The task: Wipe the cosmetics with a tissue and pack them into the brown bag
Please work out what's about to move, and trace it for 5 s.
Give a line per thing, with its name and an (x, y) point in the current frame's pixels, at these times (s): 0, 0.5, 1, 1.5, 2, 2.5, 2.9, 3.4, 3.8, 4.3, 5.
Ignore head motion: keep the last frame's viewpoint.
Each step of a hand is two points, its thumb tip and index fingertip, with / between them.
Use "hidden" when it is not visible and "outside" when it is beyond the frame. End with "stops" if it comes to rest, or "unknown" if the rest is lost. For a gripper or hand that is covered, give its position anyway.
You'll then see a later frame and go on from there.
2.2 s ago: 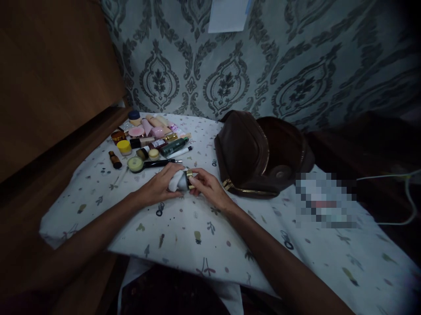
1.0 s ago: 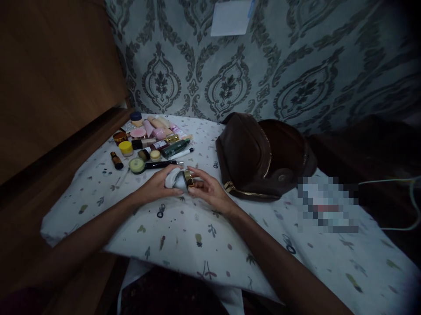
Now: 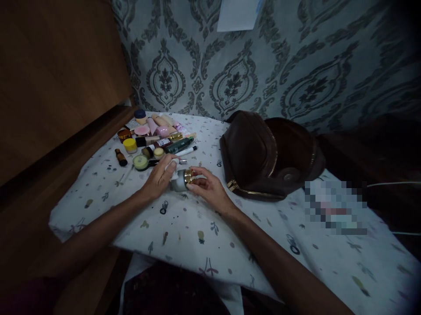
white tissue: (173, 171) (180, 178) (175, 176) (183, 176) (180, 170) (184, 186) (175, 183) (189, 187) (186, 198) (179, 184) (166, 187)
frosted jar with gold cap: (183, 179) (186, 180) (182, 185) (186, 184) (182, 187) (188, 187) (184, 182) (183, 178) (184, 181) (186, 187) (183, 180)
left hand: (176, 162)/(182, 165) (188, 179)/(189, 171) (185, 169)/(181, 174) (184, 175)/(191, 166) (188, 169)/(183, 173) (188, 196)/(192, 172) (182, 192)/(186, 165) (177, 198)/(193, 190) (178, 208)/(190, 207) (175, 189)/(185, 176) (172, 174)/(176, 178)
right hand: (186, 186)/(187, 170) (185, 191)/(188, 173) (183, 186)/(184, 171) (189, 190)/(186, 167) (186, 188)/(185, 179) (189, 181)/(187, 174) (189, 188)/(184, 173) (189, 182)/(189, 175) (190, 180)/(191, 176) (191, 186)/(187, 177) (191, 187)/(191, 169)

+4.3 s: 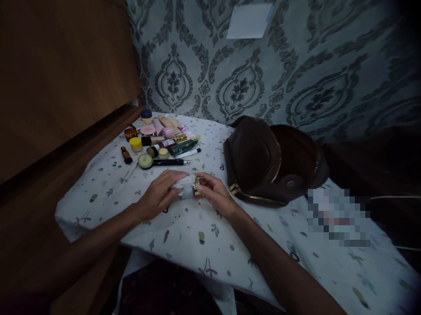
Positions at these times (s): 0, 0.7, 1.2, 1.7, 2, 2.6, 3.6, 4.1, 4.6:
white tissue: (184, 183) (170, 186) (170, 179) (180, 184) (175, 184) (176, 191) (167, 181) (158, 203) (196, 187)
frosted jar with gold cap: (190, 187) (187, 180) (187, 179) (194, 176) (193, 178) (188, 175) (169, 200) (177, 186) (337, 119)
left hand: (180, 188)/(190, 176) (177, 174)/(180, 178) (176, 176)/(174, 178) (171, 189)/(183, 183) (173, 190)/(178, 178) (183, 186)/(182, 190) (174, 174)/(176, 177) (180, 190)/(174, 190) (208, 191)/(204, 188)
right hand: (195, 186)/(191, 177) (195, 187)/(195, 170) (191, 189)/(196, 170) (205, 175)/(201, 174) (205, 176)/(200, 177) (190, 187)/(196, 172) (180, 207)/(167, 201) (182, 203)/(185, 182) (324, 142)/(360, 109)

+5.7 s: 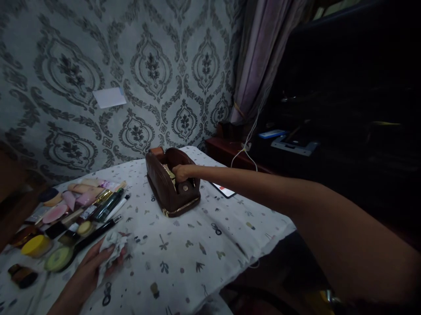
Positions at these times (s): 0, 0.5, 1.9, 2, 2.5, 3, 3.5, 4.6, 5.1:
white tissue: (112, 250) (112, 251) (111, 257) (110, 256) (110, 255) (109, 255) (85, 247) (50, 257) (66, 275)
small green jar with dark lid: (59, 259) (59, 259) (59, 259) (59, 259) (59, 259) (59, 259) (59, 259) (60, 258) (88, 258)
left hand: (120, 243)/(121, 241) (117, 246)/(120, 243) (118, 249)/(124, 242) (117, 249)/(123, 242) (119, 248)/(121, 247) (116, 247)/(122, 242) (92, 245)/(96, 234) (67, 256)/(59, 254) (80, 257)/(88, 247)
right hand: (164, 177)/(166, 173) (179, 188)/(175, 181) (172, 185)/(169, 182) (174, 184)/(174, 184) (187, 207)/(177, 201) (151, 233)/(142, 236) (97, 242)/(102, 239) (98, 258)/(99, 259) (82, 270)/(85, 250)

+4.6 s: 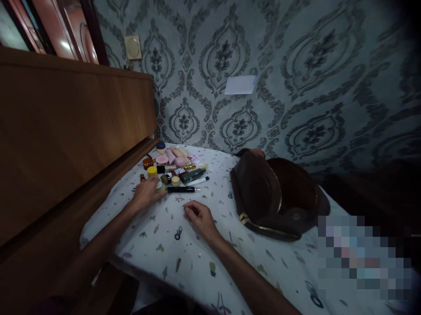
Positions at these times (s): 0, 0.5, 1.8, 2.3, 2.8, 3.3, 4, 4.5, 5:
white tissue: (159, 184) (167, 202) (144, 187) (157, 179) (167, 173) (155, 152) (159, 151) (162, 150) (179, 183)
small green jar with dark lid: (161, 188) (178, 202) (160, 188) stops
round jar with pink lid: (162, 159) (162, 159) (162, 159) (162, 159) (162, 159) (162, 159) (162, 157) (163, 155) (181, 188)
slim black cosmetic tube: (182, 189) (182, 189) (182, 189) (182, 189) (182, 189) (182, 189) (182, 189) (182, 189) (191, 188)
left hand: (166, 190)/(161, 185) (180, 199)/(178, 194) (154, 186)/(150, 191) (170, 179)/(173, 174) (168, 179)/(172, 171) (159, 157)/(157, 156) (163, 166)/(164, 159) (164, 158)/(162, 152) (177, 194)/(182, 184)
right hand: (185, 208)/(183, 208) (177, 207)/(178, 196) (175, 194)/(172, 190) (198, 185)/(199, 179) stops

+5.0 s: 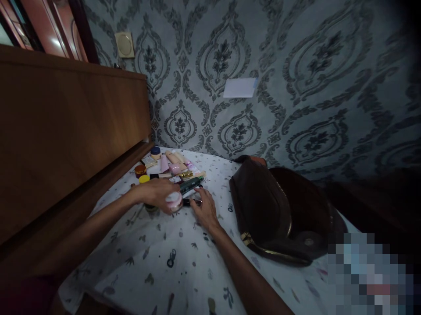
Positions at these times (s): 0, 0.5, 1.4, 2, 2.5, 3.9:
white tissue: (172, 198) (171, 203) (167, 215) (184, 220) (180, 226) hidden
round jar with pink lid: (174, 203) (171, 216) (178, 225) (185, 228) stops
left hand: (170, 211)/(176, 198) (166, 222)/(172, 209) (170, 210)/(171, 208) (185, 225)/(189, 212) (181, 226)/(184, 223) (182, 242)/(188, 244)
right hand: (192, 199)/(193, 190) (191, 199)/(191, 192) (172, 240)/(177, 213) stops

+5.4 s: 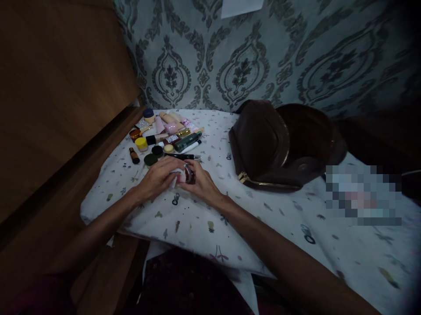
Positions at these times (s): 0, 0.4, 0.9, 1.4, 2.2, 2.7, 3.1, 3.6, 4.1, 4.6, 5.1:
white tissue: (178, 175) (172, 172) (164, 177) (166, 181) (174, 191) (177, 187) (184, 180) (177, 181) (178, 183) (186, 180) (197, 183)
round jar with pink lid: (185, 176) (184, 177) (183, 176) (182, 177) (192, 178) (194, 178) (197, 177) (191, 180) (192, 179) (201, 174) (207, 168)
left hand: (181, 172)/(185, 172) (176, 170)/(182, 167) (171, 172)/(173, 166) (173, 179)/(174, 171) (181, 181)/(180, 180) (182, 175)/(182, 176) (187, 168)/(188, 172) (181, 167)/(181, 172) (175, 179)/(186, 166) (175, 182)/(191, 178) (185, 185)/(202, 182)
right hand: (177, 184)/(182, 161) (177, 182)/(179, 165) (179, 182)/(180, 166) (179, 182)/(180, 168) (194, 180)/(194, 171) (191, 182)/(190, 170) (192, 182)/(194, 172) (190, 183)/(194, 175) (194, 180)/(191, 165) (198, 175)/(197, 158) (200, 171)/(206, 154)

